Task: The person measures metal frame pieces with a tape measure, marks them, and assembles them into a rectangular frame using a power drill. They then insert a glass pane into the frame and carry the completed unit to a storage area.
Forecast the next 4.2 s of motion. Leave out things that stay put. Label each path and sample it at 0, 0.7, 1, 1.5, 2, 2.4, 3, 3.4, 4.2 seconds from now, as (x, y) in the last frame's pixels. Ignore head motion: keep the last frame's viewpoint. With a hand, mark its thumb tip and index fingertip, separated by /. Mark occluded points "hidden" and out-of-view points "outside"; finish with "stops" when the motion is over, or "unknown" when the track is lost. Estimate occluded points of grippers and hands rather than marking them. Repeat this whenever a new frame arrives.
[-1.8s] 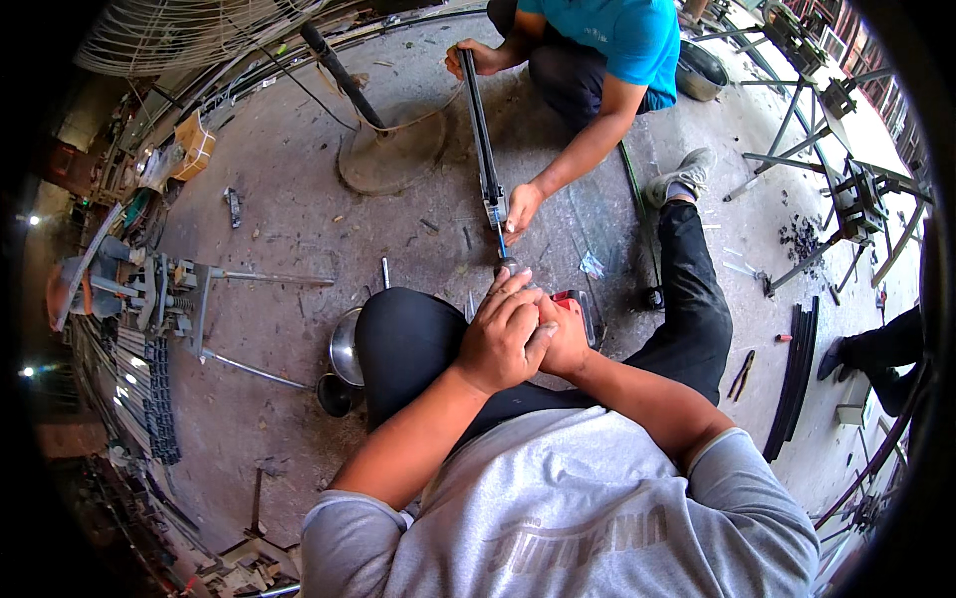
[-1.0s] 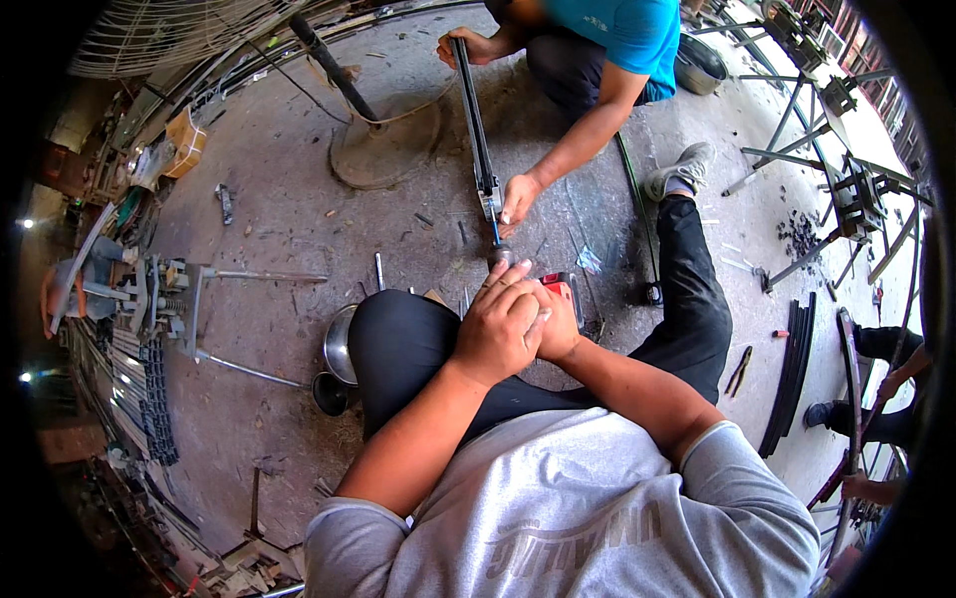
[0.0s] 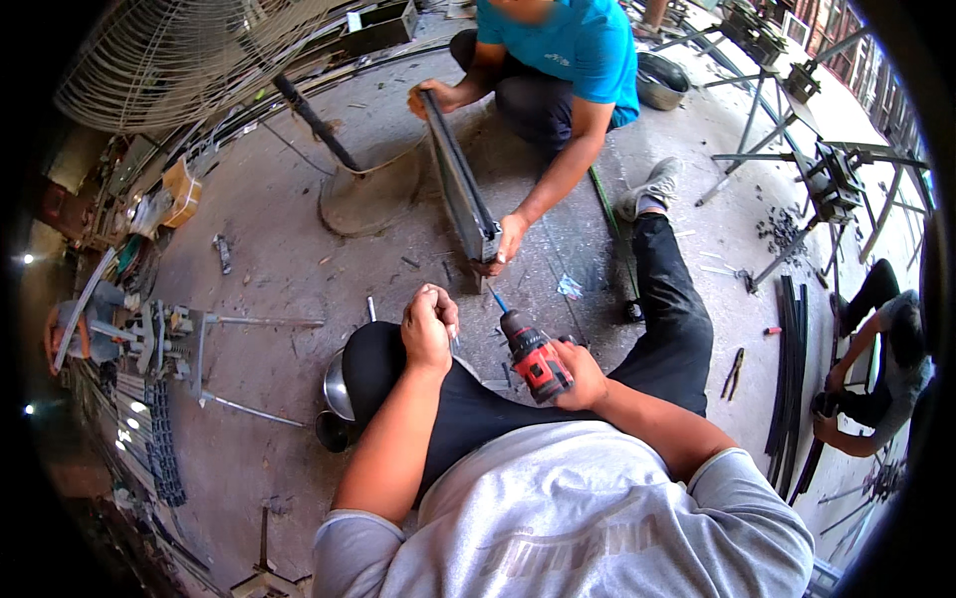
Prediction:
red and black cordless drill: (536, 360) (547, 391) (549, 388) (562, 376) (553, 377) (558, 375) (530, 368) (523, 357) (516, 355)
rectangular metal window frame: (459, 179) (459, 179) (459, 179) (437, 166) (431, 160) (431, 160) (479, 193) (482, 176) (482, 173)
left hand: (432, 291)/(447, 303) (477, 300)/(482, 293) (479, 300)/(483, 287) (429, 259)/(406, 246) (370, 232)/(354, 230) (399, 230)/(402, 229) (490, 197)/(478, 212) (497, 201)/(479, 213) (500, 201)/(480, 211)
right hand: (541, 387)/(535, 362) (551, 416)/(545, 378) (546, 413)/(542, 378) (548, 401)/(551, 373) (551, 402)/(551, 371) (548, 402)/(553, 365) (533, 390)/(539, 347) (523, 385)/(534, 337) (519, 382)/(530, 341)

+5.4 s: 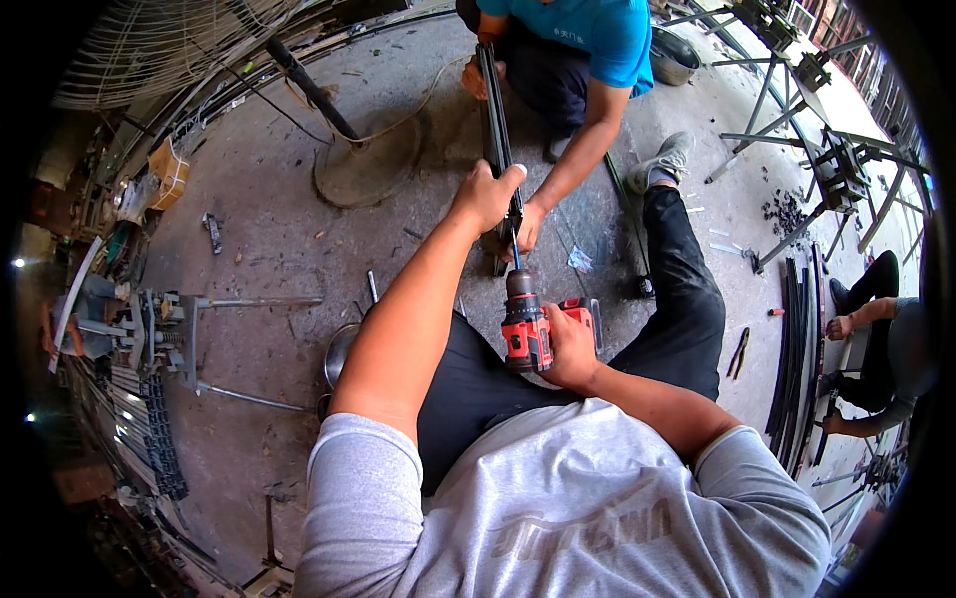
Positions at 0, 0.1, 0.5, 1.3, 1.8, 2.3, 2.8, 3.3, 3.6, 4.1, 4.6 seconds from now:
red and black cordless drill: (527, 329) (526, 327) (521, 321) (590, 330) (775, 382) (735, 428) (752, 434) (749, 437) (730, 448) (688, 466) hidden
rectangular metal window frame: (497, 135) (497, 132) (497, 133) (489, 152) (495, 171) stops
left hand: (518, 167)/(492, 179) (517, 166)/(493, 180) (519, 165)/(494, 183) (458, 150)/(471, 163) (390, 139)/(391, 139) (423, 172)/(412, 167) (422, 174)/(420, 172) (416, 182)/(412, 176) (367, 197)/(361, 190) (333, 204)/(326, 199) (328, 234)/(326, 241)
right hand: (527, 348)/(541, 314) (526, 343)/(538, 312) (531, 332)/(536, 303) (607, 362)/(606, 318) (787, 382)/(777, 370) (761, 434)/(748, 430) (765, 427)/(753, 429) (761, 433)/(758, 431) (752, 457)/(750, 454) (732, 451)/(733, 455) (733, 285)/(734, 287)

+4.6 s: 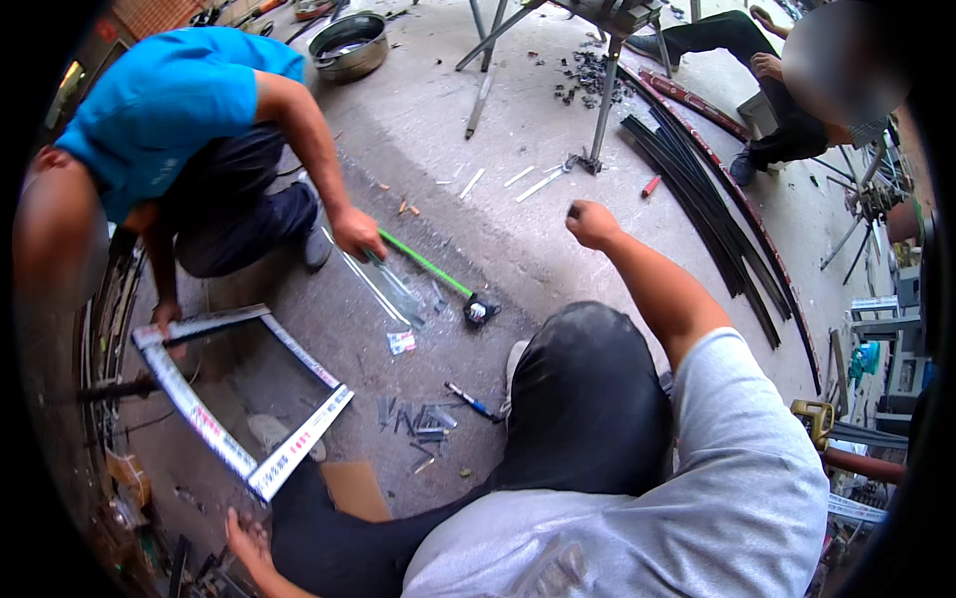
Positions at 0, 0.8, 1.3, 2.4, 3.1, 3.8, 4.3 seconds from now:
small glass strip: (536, 187) (536, 187) (532, 185) (482, 182) (462, 175) (501, 172) (501, 182)
left hand: (227, 506)/(233, 505) (244, 516)/(253, 521) (248, 510)/(256, 514) (255, 514)/(259, 516) (262, 512)/(269, 515) stops
right hand: (576, 221)/(579, 219) (562, 188)/(558, 182) (562, 192)/(556, 184) (507, 176)/(501, 174) (492, 181)/(486, 177) (529, 179)/(524, 172) (524, 189)/(521, 181)

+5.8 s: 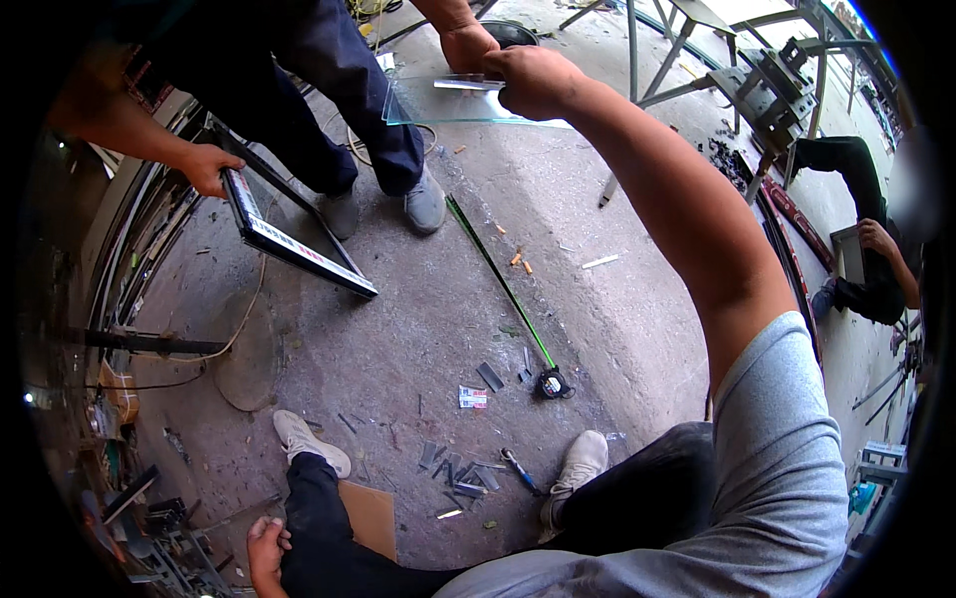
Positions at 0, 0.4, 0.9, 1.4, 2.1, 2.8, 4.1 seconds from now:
small glass strip: (600, 262) (600, 262) (600, 262) (575, 250) (568, 243) (558, 248) (443, 97)
right hand: (517, 89)/(496, 75) (526, 95)/(529, 88) (612, 271)/(608, 265) (589, 244)/(586, 237) (588, 246)/(587, 240) (570, 248)/(568, 242) (484, 101)/(495, 87)

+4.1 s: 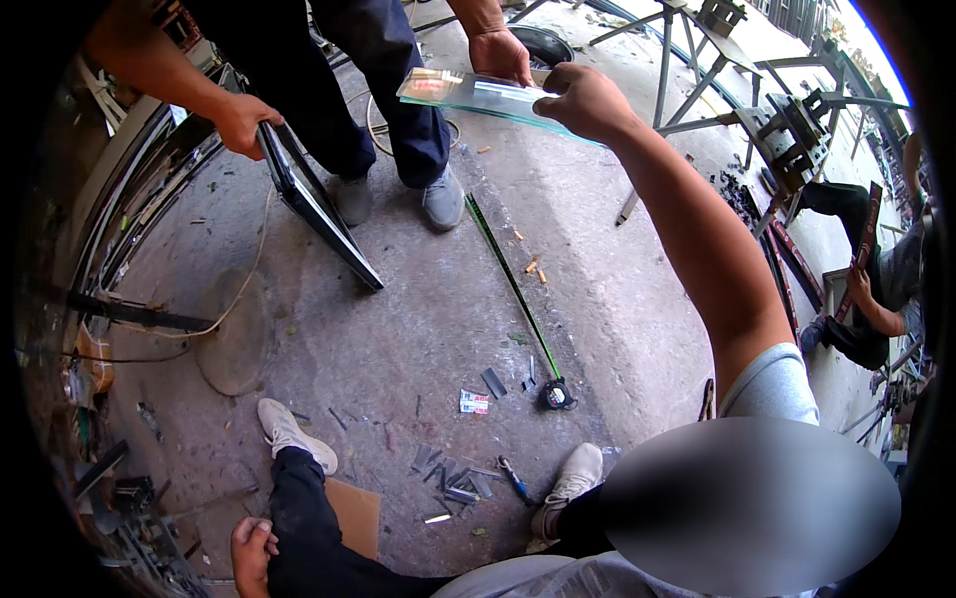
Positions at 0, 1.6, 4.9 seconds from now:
right hand: (542, 103)/(551, 92) (577, 170)/(578, 161) outside

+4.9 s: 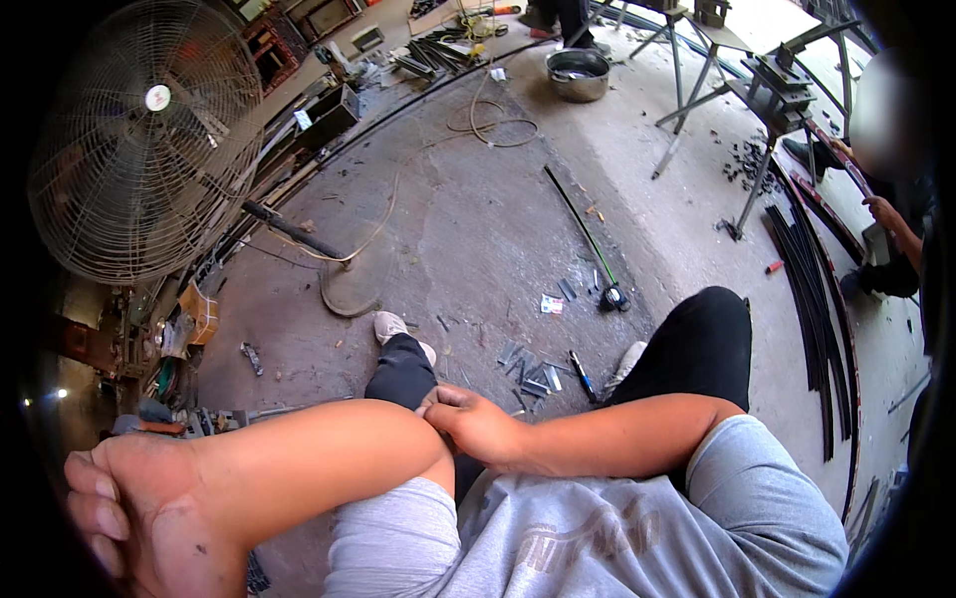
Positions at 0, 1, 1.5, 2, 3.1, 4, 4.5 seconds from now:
right hand: (419, 410)/(416, 416) (411, 423)/(413, 433) (421, 410)/(421, 415) (462, 352)/(465, 363) (628, 203)/(626, 214) (618, 215)/(619, 226) (616, 220)/(617, 229)

